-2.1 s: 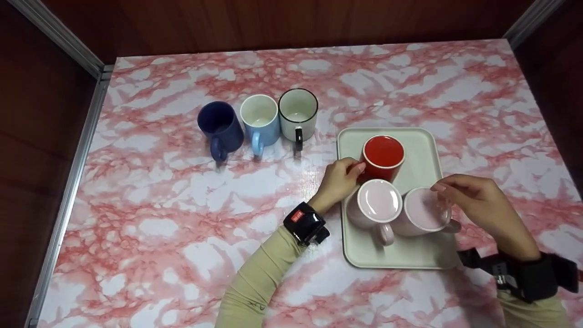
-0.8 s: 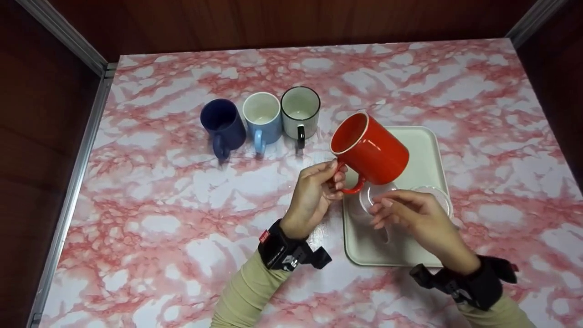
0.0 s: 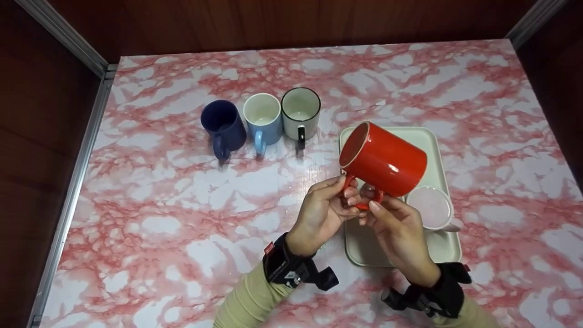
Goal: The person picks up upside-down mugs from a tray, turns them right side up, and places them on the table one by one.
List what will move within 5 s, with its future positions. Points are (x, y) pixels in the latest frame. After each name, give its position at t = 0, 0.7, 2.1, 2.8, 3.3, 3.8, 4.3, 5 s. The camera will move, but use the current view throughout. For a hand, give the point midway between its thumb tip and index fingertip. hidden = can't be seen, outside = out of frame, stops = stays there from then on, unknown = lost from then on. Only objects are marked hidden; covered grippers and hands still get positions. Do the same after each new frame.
red mug: (383, 159) (377, 164) (374, 122) (404, 50) (385, 47) (359, 73) (342, 95) (339, 104)
left hand: (354, 179) (351, 184) (331, 177) (327, 182) (325, 183) stops
right hand: (373, 197) (373, 203) (372, 161) (403, 96) (391, 86) (369, 99) (357, 115) (352, 121)

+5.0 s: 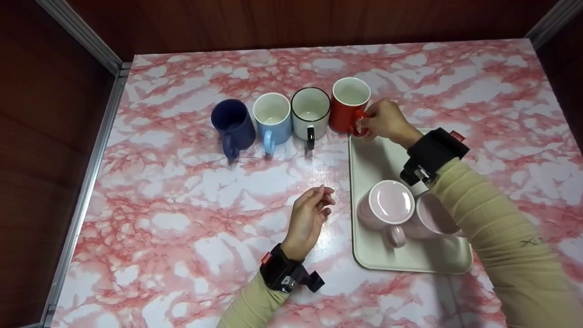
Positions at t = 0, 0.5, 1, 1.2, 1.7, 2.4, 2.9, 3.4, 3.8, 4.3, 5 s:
pink mug: (432, 217) (432, 217) (432, 217) (432, 217) (432, 217) (432, 217) (432, 217) (432, 217) (434, 215) (434, 212) (441, 209)
left hand: (331, 187) (331, 187) (331, 187) (330, 187) (335, 188) (317, 189) (298, 187) (288, 187) (285, 189) (290, 192) (296, 192)
right hand: (363, 122) (360, 128) (364, 129) (365, 128) (393, 121) (442, 155) (459, 197) (470, 231) (462, 229) (466, 219) (481, 216)

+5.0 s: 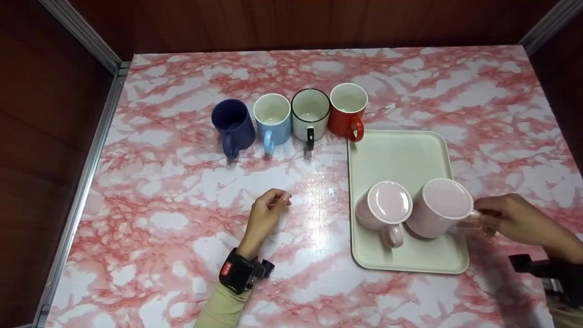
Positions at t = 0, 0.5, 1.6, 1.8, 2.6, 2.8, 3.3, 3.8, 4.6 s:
pink mug: (440, 208) (462, 194) (410, 175) (406, 169) (381, 165) (377, 164) (373, 161) (371, 153) (384, 118)
left hand: (295, 192) (303, 194) (365, 219) (375, 215) (372, 196) (367, 196) (364, 193) (363, 184) (382, 147)
right hand: (477, 217) (499, 211) (433, 206) (424, 202) (391, 199) (388, 198) (383, 197) (408, 187) (450, 176)

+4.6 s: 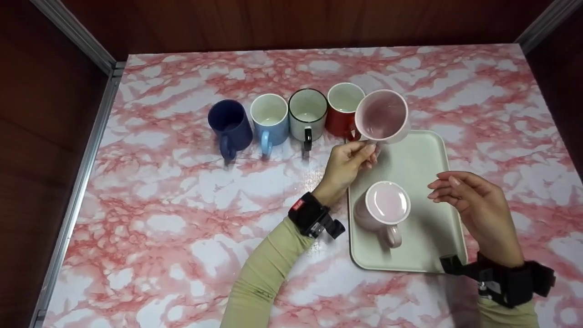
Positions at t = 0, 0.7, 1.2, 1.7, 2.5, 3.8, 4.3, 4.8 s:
pink mug: (382, 118) (395, 109) (390, 104) (387, 101) (386, 98) (382, 102) stops
left hand: (380, 147) (388, 135) (389, 126) (391, 122) (391, 117) (385, 122) (380, 131) (376, 146)
right hand: (449, 176) (448, 178) (446, 179) (444, 179) (444, 178) (445, 178) (443, 182) (433, 196)

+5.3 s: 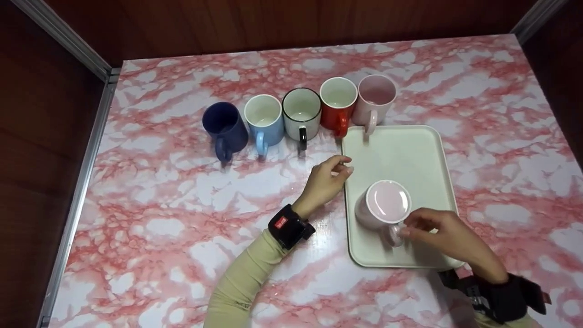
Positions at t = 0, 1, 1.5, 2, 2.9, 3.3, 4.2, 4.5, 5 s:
pink mug: (383, 205) (383, 199) (384, 189) (384, 179) (384, 174) (384, 172) (391, 167) (396, 164) (404, 146)
left hand: (357, 162) (354, 194) (361, 212) (372, 217) (376, 201) (378, 201) (391, 191) (398, 188) (406, 166)
right hand: (408, 226) (406, 221) (407, 211) (402, 204) (394, 203) (392, 201) (387, 199) (392, 198) (418, 195)

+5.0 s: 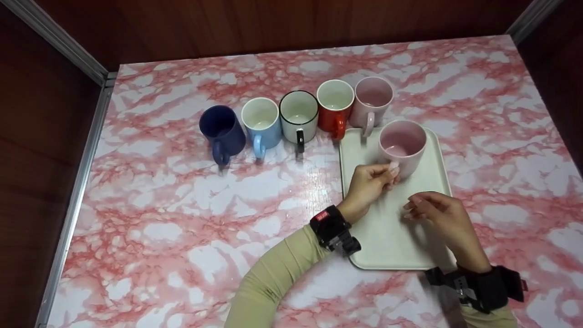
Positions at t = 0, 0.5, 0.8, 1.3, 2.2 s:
pink mug: (402, 148) (407, 118) (409, 113) (415, 98) (411, 95)
left hand: (403, 168) (411, 138) (413, 132) (421, 117) (416, 114)
right hand: (416, 197) (426, 199) (428, 198) stops

